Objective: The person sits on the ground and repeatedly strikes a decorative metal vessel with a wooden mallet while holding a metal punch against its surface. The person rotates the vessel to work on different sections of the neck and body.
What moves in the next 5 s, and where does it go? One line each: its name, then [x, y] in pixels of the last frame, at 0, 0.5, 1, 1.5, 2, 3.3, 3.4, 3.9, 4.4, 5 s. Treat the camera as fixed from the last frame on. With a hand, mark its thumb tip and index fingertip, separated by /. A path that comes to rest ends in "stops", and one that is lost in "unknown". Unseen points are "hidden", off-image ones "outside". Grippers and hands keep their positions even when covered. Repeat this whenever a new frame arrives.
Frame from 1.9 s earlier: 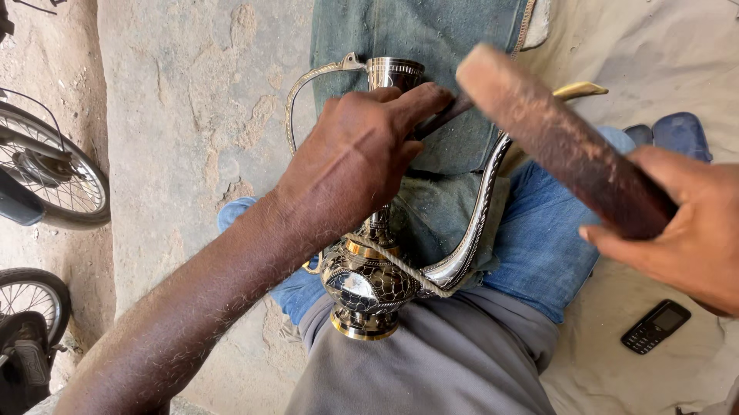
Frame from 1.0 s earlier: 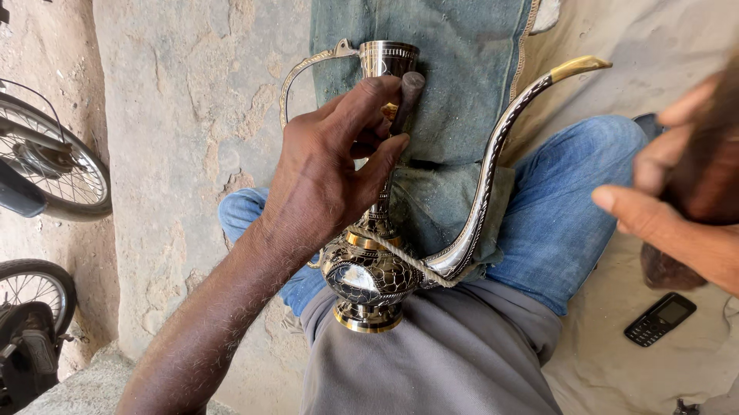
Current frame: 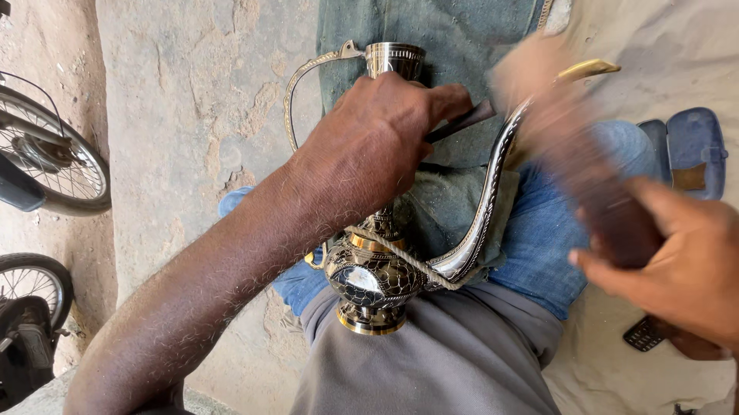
wooden mallet stick: [595, 184] [566, 195] [630, 213] [678, 225] [564, 130] [536, 82] [672, 38] [695, 64] [562, 66] [569, 162]
dark metal punch: [460, 122] [463, 134] [461, 154] [409, 95] [426, 106] [357, 128] [352, 123] [359, 126] [385, 121] [431, 141]
left hand: [423, 133]/[473, 93] [426, 131]/[470, 114] [435, 137]/[482, 136] [399, 134]/[402, 93] [413, 139]/[436, 84] [378, 142]/[353, 97] [377, 146]/[352, 99] [381, 157]/[353, 112] [389, 159]/[379, 109] [409, 170]/[432, 121]
right hand: [564, 247]/[590, 214] [552, 268]/[567, 230] [539, 273]/[561, 253] [611, 246]/[666, 198] [597, 188]/[611, 134] [591, 140]/[600, 107] [608, 132]/[621, 123] [617, 150]/[624, 174] [580, 143]/[592, 117] [578, 228]/[602, 195]

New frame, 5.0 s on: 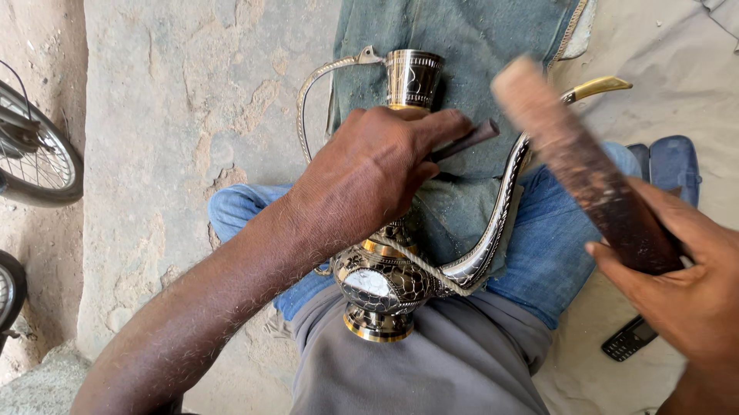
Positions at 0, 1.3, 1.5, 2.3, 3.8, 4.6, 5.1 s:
wooden mallet stick: [589, 173] [647, 156] [637, 120] [512, 56] [640, 173] [635, 232] [541, 98]
dark metal punch: [464, 142] [409, 118] [410, 121] [365, 118] [412, 155] [343, 150] [365, 129]
left hand: [439, 171]/[468, 121] [400, 161]/[404, 107] [400, 159]/[407, 102] [379, 159]/[361, 104] [395, 180]/[418, 134] [346, 179]/[353, 137] [358, 166]/[355, 110]
right hand: [596, 239]/[622, 207] [583, 241]/[614, 226] [632, 213]/[670, 190] [541, 109]/[534, 69] [553, 234]/[597, 186] [532, 250]/[563, 246] [575, 179]/[588, 132]

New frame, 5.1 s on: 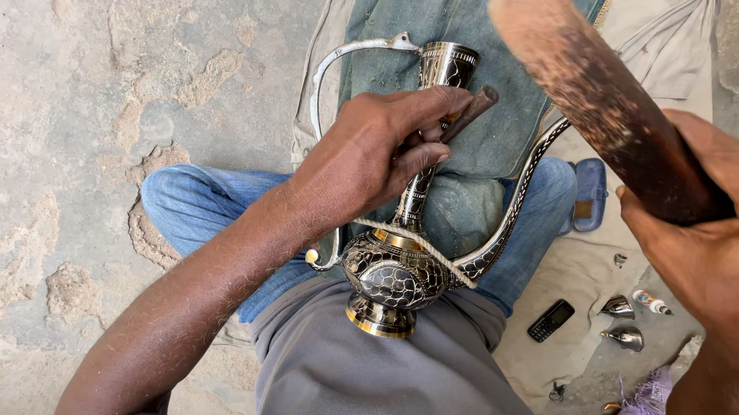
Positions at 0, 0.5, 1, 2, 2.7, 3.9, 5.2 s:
wooden mallet stick: [606, 110] [639, 89] [562, 105] [622, 50] [604, 132] [696, 186] outside
dark metal punch: [468, 115] [469, 118] [451, 120] [405, 124] [449, 135] [429, 132] [402, 122]
left hand: [443, 153]/[467, 94] [444, 153]/[468, 98] [435, 156]/[456, 95] [422, 160]/[400, 115] [439, 172]/[447, 110] [419, 171]/[435, 111] [404, 166]/[396, 112]
right hand: [626, 183]/[651, 144] [587, 155]/[588, 112] [604, 157]/[598, 126] [587, 115]/[590, 95] [643, 187]/[664, 197] [611, 241]/[652, 230] [645, 158]/[671, 138]

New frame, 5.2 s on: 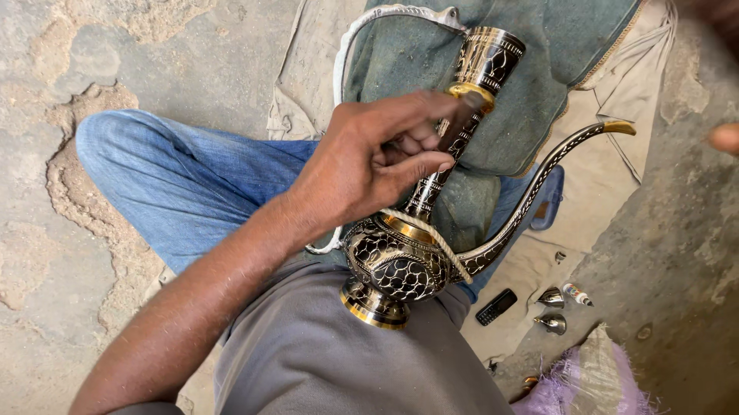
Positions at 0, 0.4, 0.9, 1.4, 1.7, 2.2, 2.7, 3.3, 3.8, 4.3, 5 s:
wooden mallet stick: [716, 23] [728, 121] [605, 169] [530, 231] [532, 225] [613, 245] [637, 306] [621, 258] [551, 195] [534, 210] [621, 197]
dark metal punch: [458, 120] [469, 135] [438, 147] [382, 114] [408, 106] [550, 140] [544, 157] [503, 91] [405, 71] [411, 98] [599, 8]
engraved metal ewer with long spout: [412, 219] [412, 219] [412, 219] [412, 219] [412, 219] [412, 219] [412, 219] [412, 219] [412, 219] [420, 219] [435, 218]
left hand: [448, 165]/[458, 109] [451, 172]/[479, 109] [430, 173]/[448, 133] [404, 150]/[390, 109] [427, 140]/[418, 102] [515, 157]/[576, 131] [513, 161]/[574, 150] [490, 128]/[522, 105] [418, 104]/[410, 68] [427, 125]/[416, 87] [566, 39]/outside
right hand: [636, 184]/[656, 169] [643, 204]/[665, 185] [619, 246]/[652, 234] [500, 232]/[504, 228] [507, 225]/[507, 222] [541, 259]/[565, 240] [548, 277]/[579, 276] [536, 262]/[562, 253] [486, 226]/[509, 213] [486, 233]/[506, 219] [561, 239]/[593, 195]

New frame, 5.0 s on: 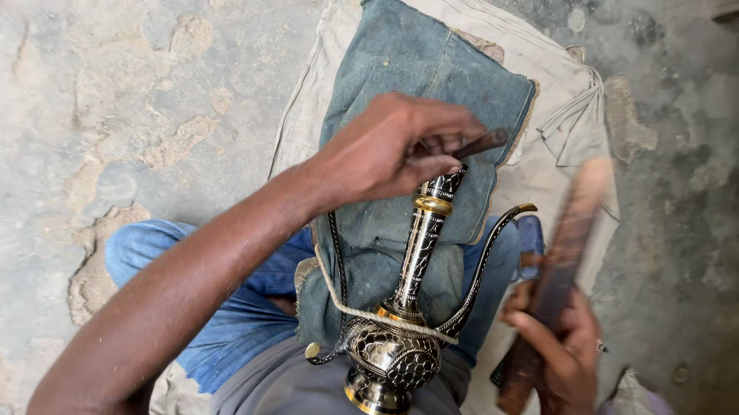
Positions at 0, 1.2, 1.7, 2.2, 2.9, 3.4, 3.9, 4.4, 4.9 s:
wooden mallet stick: [560, 271] [614, 246] [693, 289] [719, 284] [619, 99] [635, 36] outside outside [601, 236]
dark metal punch: [476, 146] [486, 150] [485, 182] [465, 156] [449, 118] [440, 113] [466, 120] [480, 143] [472, 178]
left hand: [460, 168]/[484, 132] [455, 173]/[509, 130] [458, 163]/[488, 174] [439, 168]/[478, 144] [440, 152]/[447, 113] [442, 148]/[433, 114] [459, 157]/[465, 107] [459, 170]/[485, 131] [443, 174]/[477, 167]
right hand: [517, 315]/[538, 270] [566, 292]/[601, 272] [582, 270]/[600, 266] [603, 263]/[630, 265] [663, 174]/[674, 99] [645, 136]/[651, 68] [696, 194]/[723, 146] outside/[694, 222] [602, 277]/[645, 273]

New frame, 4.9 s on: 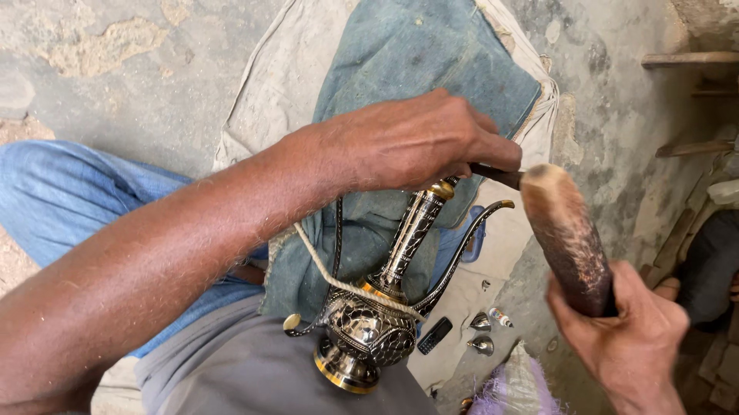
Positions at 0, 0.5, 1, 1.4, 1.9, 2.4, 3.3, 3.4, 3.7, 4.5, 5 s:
wooden mallet stick: [572, 242] [689, 219] [679, 32] [701, 26] [707, 71] [673, 108] [719, 92] [644, 120] [641, 136] [626, 216] [611, 227]
dark metal punch: [497, 175] [465, 83] [465, 82] [468, 83] [483, 87] [478, 91] [468, 92] [471, 91] [473, 91] [494, 132] [488, 142]
left hand: [468, 165]/[505, 165] [464, 121]/[452, 82] [465, 121]/[459, 79] [469, 121]/[462, 81] [474, 119]/[485, 73] [467, 121]/[483, 70] [464, 121]/[471, 83] [463, 123]/[472, 83] [463, 125]/[470, 81] [478, 163]/[493, 118] [460, 160]/[504, 132]
right hand: [566, 276]/[600, 277] [645, 222]/[662, 192] [695, 117]/[692, 81] [690, 83]/[689, 45] [693, 196]/[700, 170] [730, 222]/[722, 189] [682, 222]/[698, 208] [683, 213]/[699, 197] [679, 213]/[698, 199] [575, 291]/[606, 271] [578, 286]/[620, 266]

